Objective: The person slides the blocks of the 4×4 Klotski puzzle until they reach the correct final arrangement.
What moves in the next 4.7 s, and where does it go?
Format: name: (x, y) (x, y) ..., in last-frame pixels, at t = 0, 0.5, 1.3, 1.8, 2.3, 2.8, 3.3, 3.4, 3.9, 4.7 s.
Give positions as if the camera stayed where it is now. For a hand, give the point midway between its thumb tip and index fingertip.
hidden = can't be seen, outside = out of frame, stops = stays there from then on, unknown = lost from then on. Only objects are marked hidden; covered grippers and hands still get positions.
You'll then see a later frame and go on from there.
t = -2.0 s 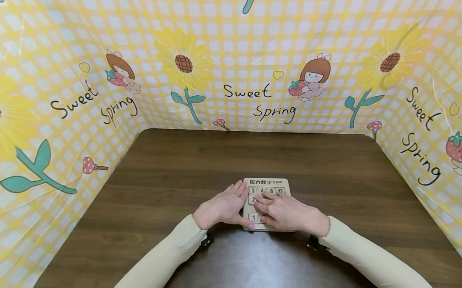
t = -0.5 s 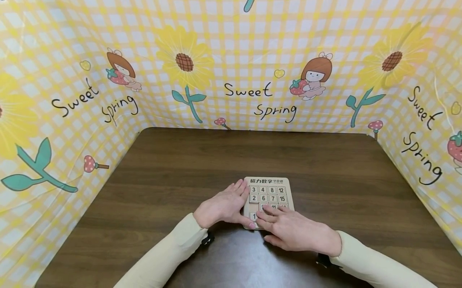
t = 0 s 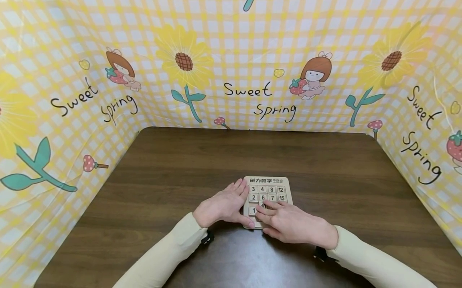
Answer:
wooden tile number 5: hidden hidden (264, 216) (263, 217) (258, 216) (254, 216) stops
right hand: (251, 221) (251, 218) (259, 217) (260, 224) (256, 225) (252, 225) (253, 224) (256, 223) (269, 224) (265, 226)

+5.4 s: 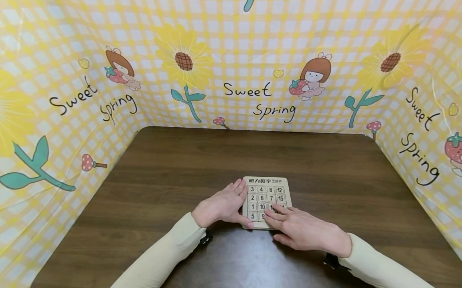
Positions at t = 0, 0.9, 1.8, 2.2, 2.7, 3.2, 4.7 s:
wooden tile number 13: hidden (283, 217) (273, 217) stops
wooden tile number 14: (282, 207) (282, 207) (282, 207) (282, 208) (282, 209) (282, 212) (283, 218)

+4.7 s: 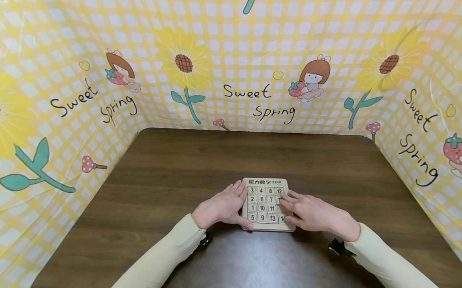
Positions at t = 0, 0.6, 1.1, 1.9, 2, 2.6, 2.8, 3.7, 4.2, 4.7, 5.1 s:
wooden tile number 12: (279, 191) (279, 191) (279, 191) (279, 191) (279, 191) (280, 192) (279, 193) (281, 200) stops
right hand: (275, 209) (275, 210) (275, 213) (275, 207) (274, 206) (274, 199) (273, 199) (275, 207) (272, 201) (264, 201) (265, 201)

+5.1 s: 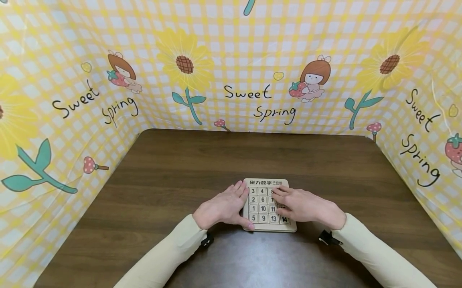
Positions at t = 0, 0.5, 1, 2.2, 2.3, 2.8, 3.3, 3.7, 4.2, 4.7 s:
wooden tile number 4: (262, 191) (262, 191) (262, 191) (264, 191) (265, 191) (271, 191) hidden hidden hidden hidden
right hand: (266, 202) (272, 201) (270, 200) (258, 200) (260, 200) (265, 199) (257, 199) (253, 199) unknown

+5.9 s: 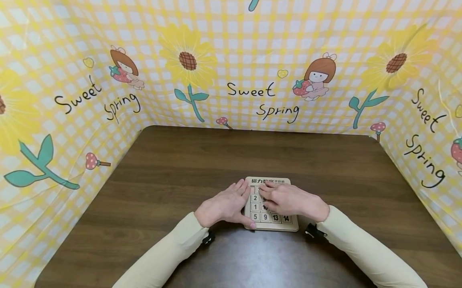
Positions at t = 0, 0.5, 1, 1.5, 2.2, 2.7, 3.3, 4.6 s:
right hand: (254, 197) (259, 195) (258, 194) (251, 207) (251, 202) (251, 198) (253, 208) (252, 206)

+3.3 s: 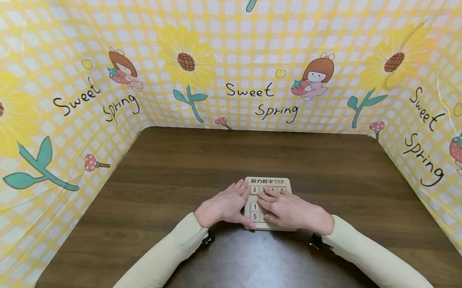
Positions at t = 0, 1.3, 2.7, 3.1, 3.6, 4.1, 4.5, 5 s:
right hand: (253, 208) (251, 206) (252, 223) (252, 217) (255, 213) (262, 223) (260, 226) (255, 226)

